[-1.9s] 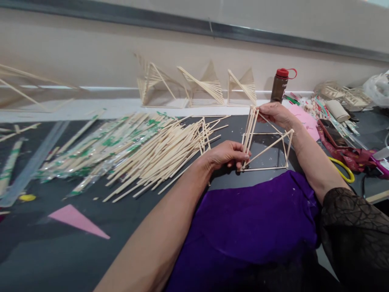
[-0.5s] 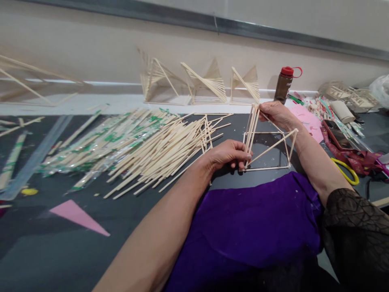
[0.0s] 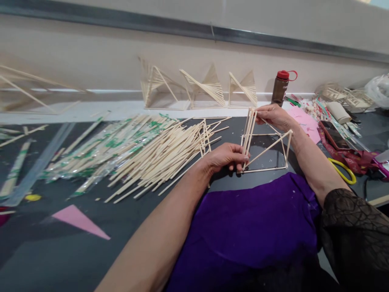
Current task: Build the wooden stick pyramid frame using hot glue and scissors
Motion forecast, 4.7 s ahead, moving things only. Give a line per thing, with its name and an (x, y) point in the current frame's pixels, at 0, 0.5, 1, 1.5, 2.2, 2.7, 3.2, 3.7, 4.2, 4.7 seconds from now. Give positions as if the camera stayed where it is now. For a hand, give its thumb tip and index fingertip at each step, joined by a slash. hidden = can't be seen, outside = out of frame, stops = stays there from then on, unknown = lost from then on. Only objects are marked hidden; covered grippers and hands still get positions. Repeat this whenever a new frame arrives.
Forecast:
wooden stick pyramid frame: (265, 143) (265, 142) (265, 142) (265, 141) (268, 142) (263, 137) (253, 130) (236, 112) (227, 107) (229, 107)
left hand: (250, 160)/(248, 160) (251, 160)/(248, 159) (251, 160)/(248, 158) (252, 159)/(248, 161) (254, 160)/(251, 163) (254, 155)/(250, 158) (251, 148)/(249, 152) (243, 132)/(238, 135) (237, 126)/(232, 131) (240, 127)/(235, 133)
right hand: (254, 114)/(253, 115) (252, 112)/(255, 117) (250, 111)/(256, 119) (250, 109)/(257, 118) (252, 111)/(253, 117) (267, 94)/(265, 99) (280, 64)/(275, 70) (257, 165)/(254, 163) (257, 146)/(258, 146) (247, 151)/(247, 148)

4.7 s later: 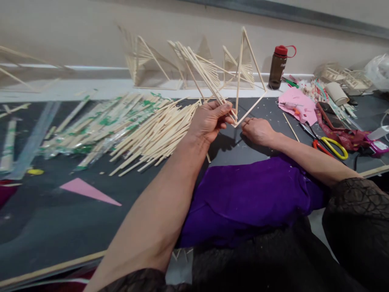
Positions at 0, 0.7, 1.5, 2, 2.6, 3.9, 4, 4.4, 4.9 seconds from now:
wooden stick pyramid frame: (224, 81) (222, 80) (229, 82) (228, 81) (226, 79) (228, 82) (229, 83) (239, 91) (247, 102)
left hand: (236, 103)/(231, 109) (234, 103)/(231, 108) (237, 106)/(235, 110) (236, 108)/(232, 112) (234, 104)/(231, 109) (235, 107)/(232, 111) (238, 108)/(234, 111) (245, 116)/(240, 118) (252, 125)/(247, 126)
right hand: (244, 131)/(243, 129) (242, 143)/(240, 145) (241, 144)/(240, 146) (239, 143)/(237, 146) (266, 126)/(262, 128) (268, 160)/(268, 164) (267, 159)/(265, 162) (276, 123)/(269, 122) (288, 112)/(283, 111)

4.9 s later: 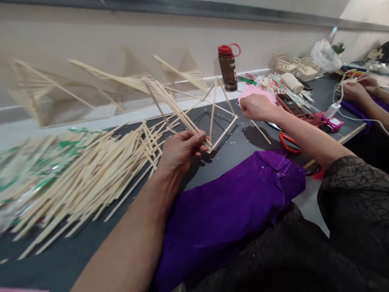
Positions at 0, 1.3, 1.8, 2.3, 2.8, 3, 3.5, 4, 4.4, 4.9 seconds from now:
wooden stick pyramid frame: (196, 112) (189, 106) (190, 108) (193, 110) (196, 109) (196, 114) (193, 112) (197, 114) (199, 117) (201, 118)
pink hot glue gun: (261, 106) (261, 106) (261, 106) (261, 106) (261, 106) (260, 108) (260, 70) (233, 72) (230, 122) (226, 130)
left hand: (211, 135)/(206, 138) (200, 133)/(197, 133) (200, 133)/(199, 132) (203, 135)/(200, 134) (207, 135)/(203, 134) (208, 135)/(203, 134) (205, 133)/(202, 136) (208, 134)/(205, 138) (211, 135)/(209, 139) (213, 137)/(208, 141)
right hand: (249, 111)/(244, 111) (271, 117)/(267, 116) (297, 134)/(298, 136) (310, 142)/(301, 137) (278, 118)/(278, 120) (262, 113)/(265, 111) (256, 75)/(253, 82) (237, 76)/(231, 82) (237, 126)/(241, 135) (233, 136)/(240, 143)

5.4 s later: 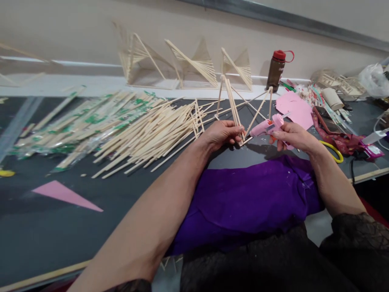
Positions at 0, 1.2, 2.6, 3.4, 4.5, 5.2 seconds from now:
pink hot glue gun: (269, 127) (268, 127) (267, 126) (310, 93) (301, 112) (301, 112)
right hand: (269, 134)/(271, 140) (265, 133)/(277, 145) (264, 133)/(273, 142) (308, 94)/(306, 100) (256, 138)/(255, 142) (245, 139)/(245, 143)

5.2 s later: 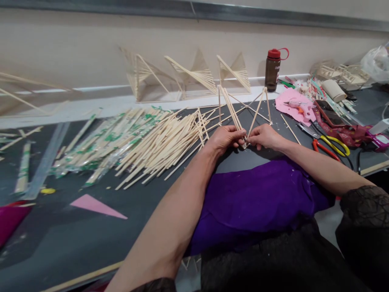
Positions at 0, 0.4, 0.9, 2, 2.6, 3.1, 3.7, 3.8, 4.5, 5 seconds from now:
wooden stick pyramid frame: (244, 115) (244, 115) (243, 115) (244, 116) (244, 116) (244, 117) (248, 119) (250, 121) (248, 124) (248, 126)
left hand: (248, 133)/(245, 135) (247, 133)/(244, 135) (247, 133)/(244, 135) (248, 134)/(244, 135) (247, 133)/(243, 135) (245, 134)/(243, 135) (247, 136)/(244, 138) (248, 137)/(245, 140) (245, 141)/(240, 142) (243, 141)/(240, 143)
right hand: (247, 141)/(248, 145) (247, 142)/(250, 145) (246, 143)/(249, 145) (248, 141)/(249, 144) (246, 139)/(250, 144) (244, 142)/(248, 145) (247, 145)/(249, 149) (248, 146)/(251, 152) (267, 82)/(265, 87) (237, 91)/(237, 90)

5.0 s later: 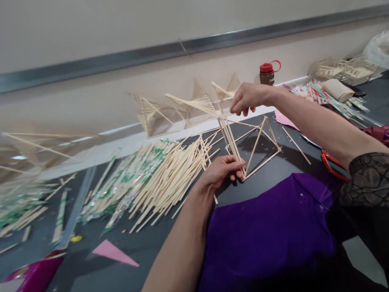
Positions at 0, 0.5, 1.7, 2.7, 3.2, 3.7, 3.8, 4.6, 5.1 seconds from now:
left hand: (247, 164)/(244, 165) (246, 165)/(243, 167) (246, 165)/(244, 167) (245, 166)/(244, 166) (243, 164)/(244, 165) (245, 165)/(243, 166) (245, 165)/(243, 166) (240, 162)/(242, 160) (236, 157)/(234, 159)
right hand: (233, 114)/(233, 113) (225, 120)/(227, 120) (222, 121)/(225, 123) (222, 120)/(224, 124) (222, 123)/(224, 125) (223, 121)/(224, 126) (224, 121)/(224, 126) (232, 124)/(228, 124) (239, 125)/(235, 124)

